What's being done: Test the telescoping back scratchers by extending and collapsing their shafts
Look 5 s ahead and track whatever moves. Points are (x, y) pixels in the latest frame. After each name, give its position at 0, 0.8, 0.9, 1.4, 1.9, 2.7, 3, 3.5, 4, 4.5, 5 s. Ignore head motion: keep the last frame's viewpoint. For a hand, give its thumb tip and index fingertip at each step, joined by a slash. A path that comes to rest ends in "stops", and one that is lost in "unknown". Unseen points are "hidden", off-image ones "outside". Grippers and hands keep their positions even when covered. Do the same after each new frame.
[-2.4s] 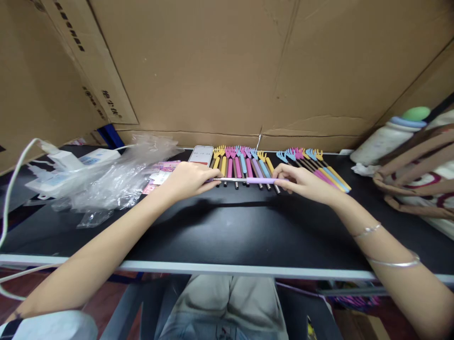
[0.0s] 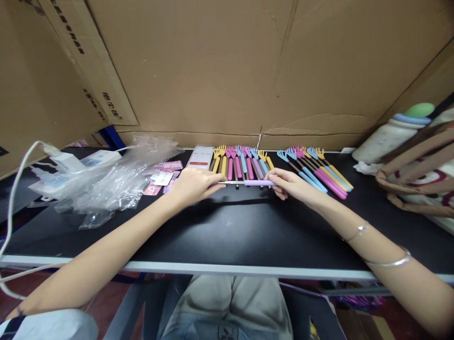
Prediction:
purple telescoping back scratcher: (240, 182) (240, 184) (240, 183) (240, 181) (241, 185) (242, 187) (240, 183) (239, 186) (240, 186) (240, 192) (240, 192)
left hand: (224, 185)/(221, 182) (224, 185)/(224, 181) (224, 184)/(223, 181) (224, 183)/(224, 179) (227, 186)/(223, 183) (229, 188)/(227, 185) (226, 186)/(225, 182) (226, 188)/(225, 185) (226, 187)/(226, 184) (228, 196)/(227, 197) (230, 194)/(231, 193)
right hand: (267, 177)/(269, 183) (264, 181)/(265, 185) (263, 182)/(266, 183) (266, 185)/(267, 183) (266, 184)/(267, 189) (263, 189)/(266, 193) (265, 186)/(265, 183) (263, 191)/(260, 194) (265, 188)/(264, 186) (263, 193)/(261, 192) (263, 195)/(262, 202)

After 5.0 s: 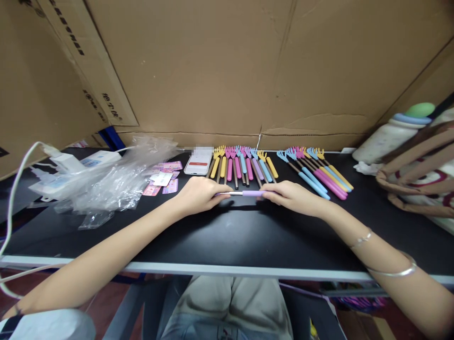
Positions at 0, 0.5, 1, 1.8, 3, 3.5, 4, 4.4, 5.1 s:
purple telescoping back scratcher: (240, 193) (239, 190) (240, 191) (239, 185) (238, 185) (238, 187) (236, 183) stops
left hand: (229, 195)/(230, 193) (231, 193)/(232, 194) (230, 192)/(231, 187) (225, 186)/(226, 182) (222, 186)/(224, 182) (227, 186)/(225, 183) (223, 185)/(221, 181) (225, 184)/(224, 180) (227, 185)/(225, 180)
right hand: (262, 195)/(262, 202) (261, 187)/(260, 185) (259, 190)/(259, 198) (262, 187)/(262, 186) (262, 188)/(263, 191) (262, 184)/(264, 197) (264, 185)/(264, 184) (269, 181)/(266, 182) (272, 181)/(270, 184)

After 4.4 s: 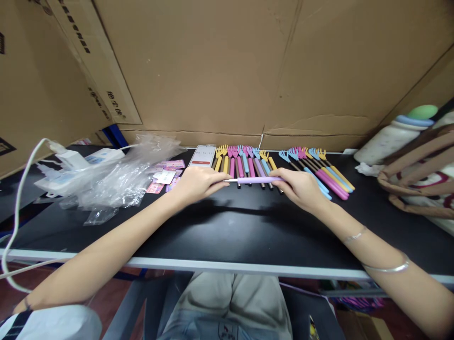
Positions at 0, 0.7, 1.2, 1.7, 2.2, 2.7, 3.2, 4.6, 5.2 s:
purple telescoping back scratcher: (240, 180) (240, 181) (240, 184) (241, 183) (241, 187) (243, 183) (247, 193) (245, 190) (245, 185)
left hand: (228, 183)/(227, 179) (230, 183)/(228, 179) (228, 184)/(224, 181) (231, 185)/(227, 182) (232, 188)/(226, 184) (234, 187)/(233, 183) (243, 195)/(241, 189) (231, 196)/(227, 203) (220, 191)/(212, 200)
right hand: (272, 180)/(269, 181) (275, 180)/(273, 183) (268, 181)/(268, 193) (265, 183)/(268, 182) (262, 188)/(264, 198) (264, 182)/(264, 178) (254, 195)/(253, 190) (262, 191)/(262, 189) (271, 186)/(271, 183)

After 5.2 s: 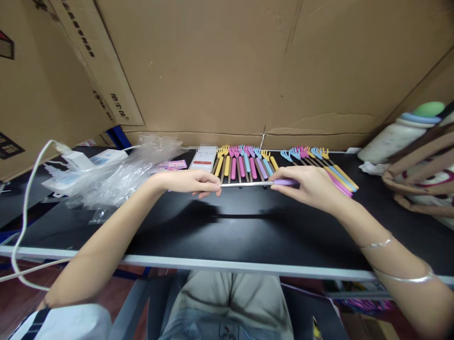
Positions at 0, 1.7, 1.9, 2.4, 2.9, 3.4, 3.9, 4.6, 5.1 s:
purple telescoping back scratcher: (247, 184) (255, 165) (256, 163) (256, 161) (260, 157) (262, 149) (256, 152) (259, 154) (262, 162)
right hand: (273, 186)/(273, 183) (337, 169)/(338, 170) (348, 168)/(346, 170) (345, 165)/(344, 164) (337, 163)/(344, 162) (332, 157)/(341, 158) (325, 160)/(335, 159) (327, 162)/(334, 162) (340, 166)/(345, 166)

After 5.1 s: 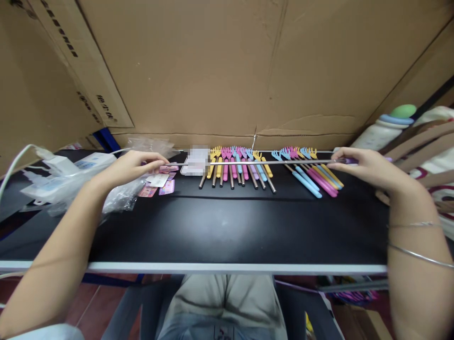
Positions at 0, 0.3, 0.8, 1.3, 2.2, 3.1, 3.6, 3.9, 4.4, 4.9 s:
purple telescoping back scratcher: (253, 162) (251, 165) (247, 165) (246, 161) (244, 189) (244, 168) (247, 166) (249, 169) (248, 181) (243, 188)
left hand: (166, 164)/(167, 167) (163, 166)/(164, 168) (155, 166)/(153, 170) (149, 161)/(145, 165) (224, 185)/(219, 190) (142, 165)/(139, 169) (149, 167)/(142, 168) (157, 168)/(150, 172) (207, 183)/(196, 186) (225, 190)/(214, 194)
right hand: (326, 166)/(331, 165) (332, 173)/(336, 172) (329, 170)/(327, 170) (339, 166)/(333, 167) (254, 188)/(260, 192) (329, 170)/(333, 172) (341, 169)/(340, 170) (335, 171)/(335, 172) (281, 180)/(286, 184) (253, 190)/(260, 195)

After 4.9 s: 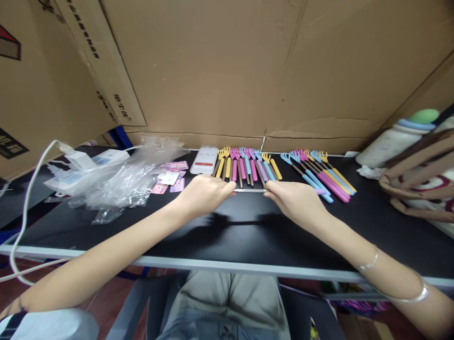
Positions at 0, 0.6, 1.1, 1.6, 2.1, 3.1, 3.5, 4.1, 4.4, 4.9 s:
purple telescoping back scratcher: (253, 190) (251, 188) (255, 167) (256, 168) (255, 169) (254, 180) (253, 180) (250, 190) (249, 197) (255, 174)
left hand: (235, 191)/(224, 194) (237, 189)/(226, 188) (168, 161)/(161, 165) (162, 165)/(156, 163) (159, 163)/(155, 162) (220, 176)/(213, 175) (222, 179)/(217, 178) (245, 190)/(239, 188) (247, 196)/(235, 194) (179, 172)/(171, 173)
right hand: (263, 192)/(270, 197) (259, 190)/(261, 189) (340, 173)/(341, 173) (356, 175)/(355, 175) (353, 180)/(357, 178) (283, 188)/(284, 188) (280, 188)/(281, 188) (255, 194)/(254, 193) (253, 196)/(257, 199) (330, 180)/(336, 184)

